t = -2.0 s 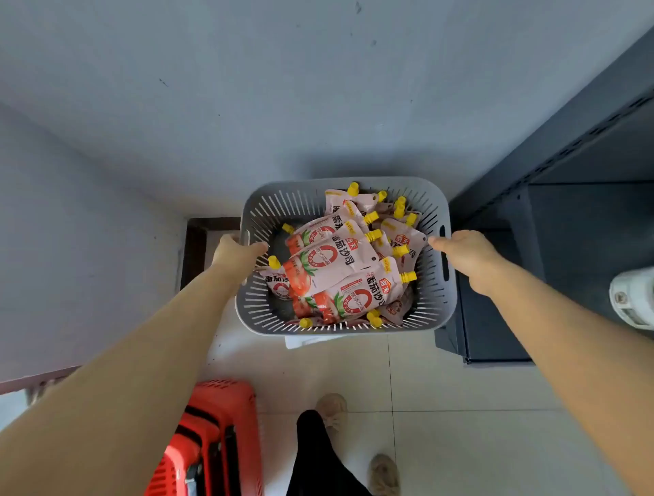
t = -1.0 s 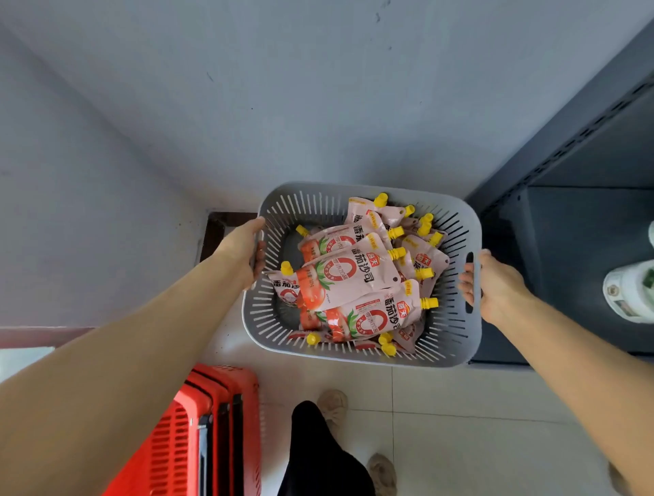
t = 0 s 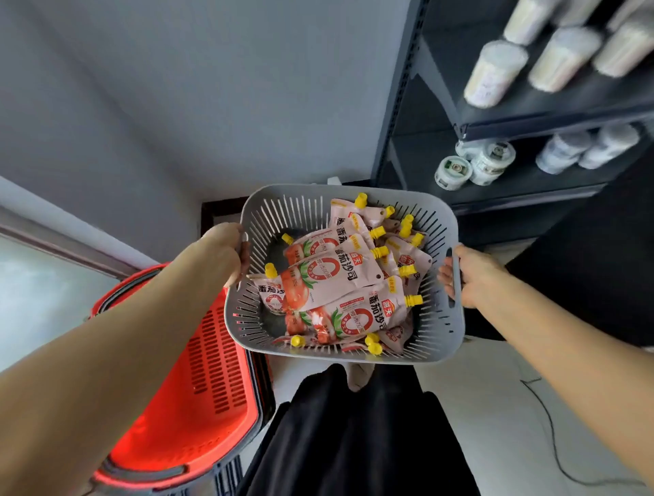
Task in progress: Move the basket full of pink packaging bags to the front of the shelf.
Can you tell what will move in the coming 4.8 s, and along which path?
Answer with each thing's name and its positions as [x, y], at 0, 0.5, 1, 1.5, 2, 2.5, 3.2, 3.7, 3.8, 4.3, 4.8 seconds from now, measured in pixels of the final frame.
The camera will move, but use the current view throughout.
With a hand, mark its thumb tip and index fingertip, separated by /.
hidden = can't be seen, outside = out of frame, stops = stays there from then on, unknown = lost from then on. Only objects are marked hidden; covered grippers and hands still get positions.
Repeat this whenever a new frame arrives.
gray plastic basket: [344, 274] [440, 401] outside outside outside outside outside outside outside outside outside
left hand: [246, 230]/[254, 241] [368, 319]/[371, 336] outside outside outside outside outside outside outside outside outside
right hand: [452, 244]/[443, 259] [616, 484]/outside outside outside outside outside outside outside outside outside outside

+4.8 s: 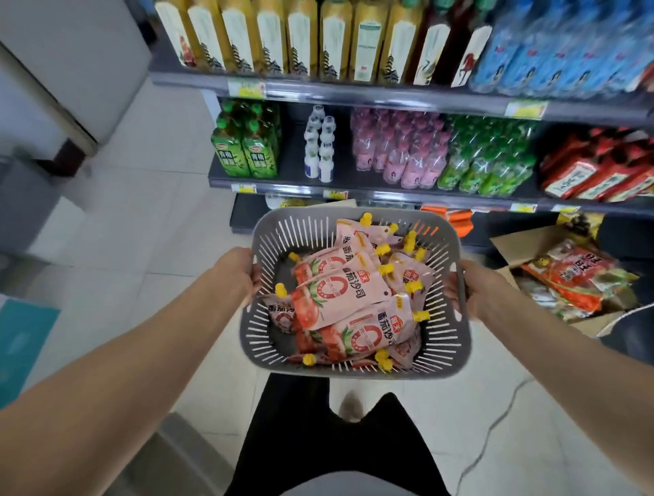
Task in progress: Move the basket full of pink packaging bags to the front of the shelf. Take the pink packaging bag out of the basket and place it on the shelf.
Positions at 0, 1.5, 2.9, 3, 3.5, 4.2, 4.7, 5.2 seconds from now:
gray plastic basket: [356, 292] [330, 167] stops
pink ketchup pouch: [339, 290] [339, 290] [310, 182] [308, 181] [301, 127] outside outside outside
pink ketchup pouch: [367, 331] [367, 331] [332, 201] [330, 201] [341, 137] outside outside outside
left hand: [257, 257]/[259, 261] [275, 170]/[273, 178] [314, 185]/[314, 182] [311, 181]/[312, 181] [296, 125]/[300, 124] outside outside outside
right hand: [454, 265]/[449, 270] [388, 177]/[387, 176] [347, 207]/[349, 204] [345, 204]/[351, 205] [346, 138]/[352, 134] outside outside outside

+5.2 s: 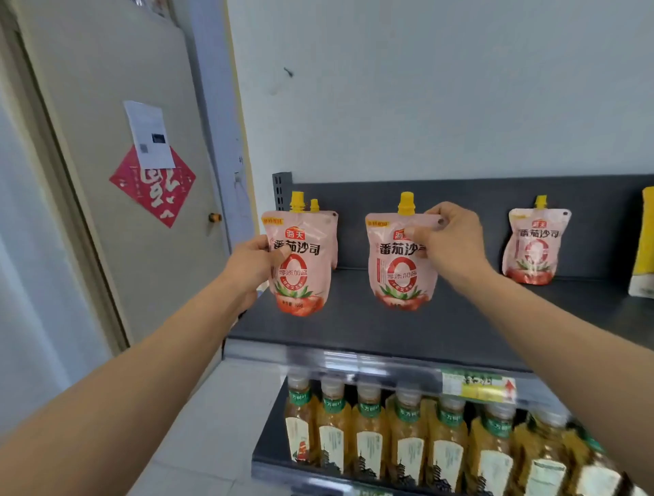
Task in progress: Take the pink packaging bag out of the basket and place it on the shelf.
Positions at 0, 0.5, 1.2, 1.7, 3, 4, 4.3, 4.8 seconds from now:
pink ketchup pouch: [299, 263] [302, 258] [301, 260] [304, 257] [306, 240] stops
pink ketchup pouch: [402, 261] [369, 252] [367, 256] [365, 246] [359, 233] stops
left hand: [286, 251]/[292, 243] [293, 250]/[298, 243] [293, 274]/[295, 258] [295, 268]/[296, 255] [355, 307]/[354, 295] outside outside outside
right hand: [406, 228]/[419, 224] [370, 226]/[376, 222] [358, 263]/[365, 253] [358, 253]/[371, 243] [401, 341]/[398, 341] outside outside outside

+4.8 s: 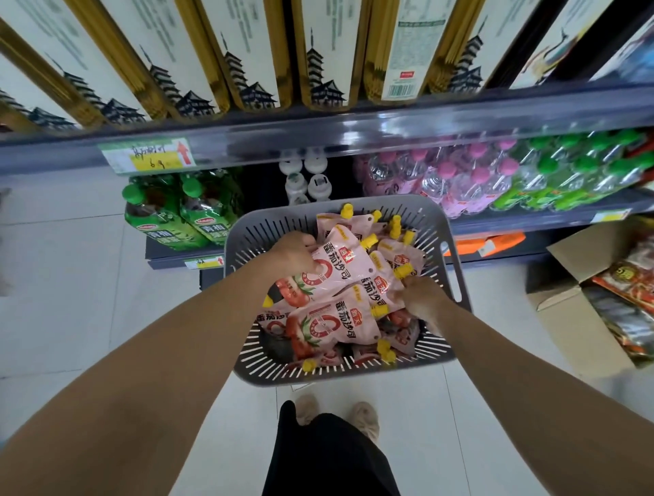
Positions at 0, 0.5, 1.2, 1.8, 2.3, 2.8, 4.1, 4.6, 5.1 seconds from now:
pink ketchup pouch: [325, 269] [315, 239] hidden hidden hidden hidden hidden hidden hidden
pink ketchup pouch: [382, 284] [400, 254] hidden hidden hidden hidden hidden hidden hidden
left hand: [322, 270]/[318, 253] [307, 238]/[308, 216] unknown
right hand: [386, 290]/[391, 294] [419, 244]/[419, 250] unknown

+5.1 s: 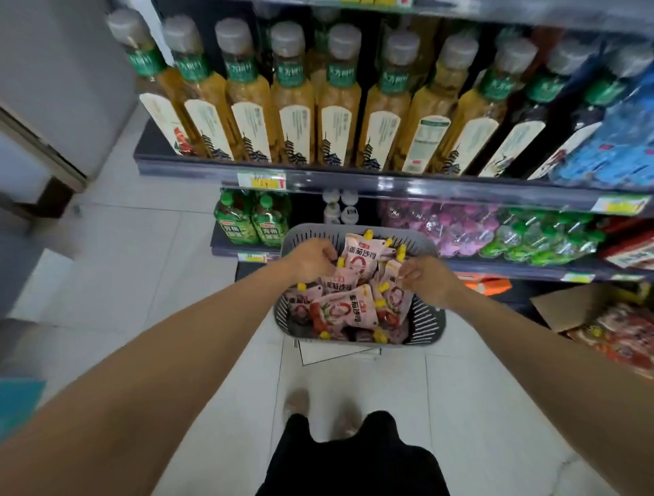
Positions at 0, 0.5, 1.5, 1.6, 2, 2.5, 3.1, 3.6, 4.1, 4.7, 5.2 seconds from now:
pink ketchup pouch: [343, 310] [350, 310] [328, 271] [325, 265] [327, 213] [268, 40] outside outside outside outside outside
pink ketchup pouch: hidden hidden [370, 298] [371, 293] [387, 232] [435, 57] outside outside outside outside outside
left hand: [335, 270]/[339, 263] [347, 304]/[351, 286] [325, 263]/[328, 254] [323, 256]/[325, 247] [320, 197]/[323, 187] [246, 12]/outside outside outside outside outside outside
right hand: [405, 280]/[398, 283] [402, 302]/[401, 299] [380, 288]/[380, 291] [380, 282]/[380, 286] [403, 222]/[403, 226] outside unknown

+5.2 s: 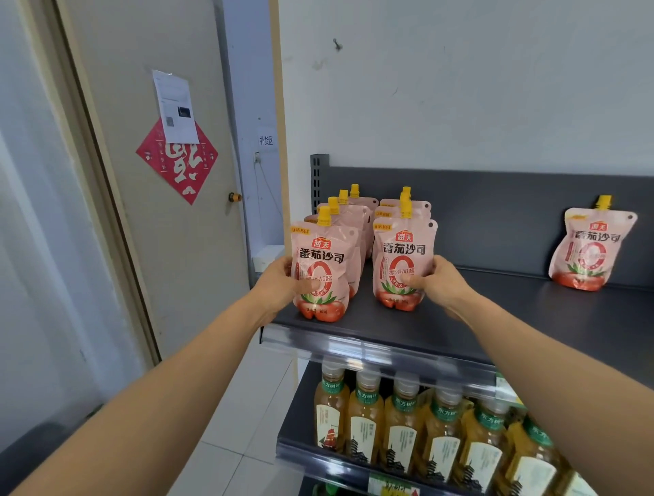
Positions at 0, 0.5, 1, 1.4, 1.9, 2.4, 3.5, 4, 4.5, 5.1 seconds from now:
pink ketchup pouch: outside outside outside outside outside outside outside [564, 393] [418, 284] [402, 287]
pink ketchup pouch: outside outside outside outside outside outside outside outside [580, 297] [521, 282]
left hand: [321, 285]/[313, 264] [348, 277]/[335, 266] outside outside outside outside outside [534, 352]/[541, 341] [400, 258]/[406, 252] [384, 272]/[390, 262]
right hand: [398, 279]/[410, 265] [445, 293]/[449, 278] outside outside outside outside outside outside [602, 285]/[602, 272] [538, 269]/[534, 263]

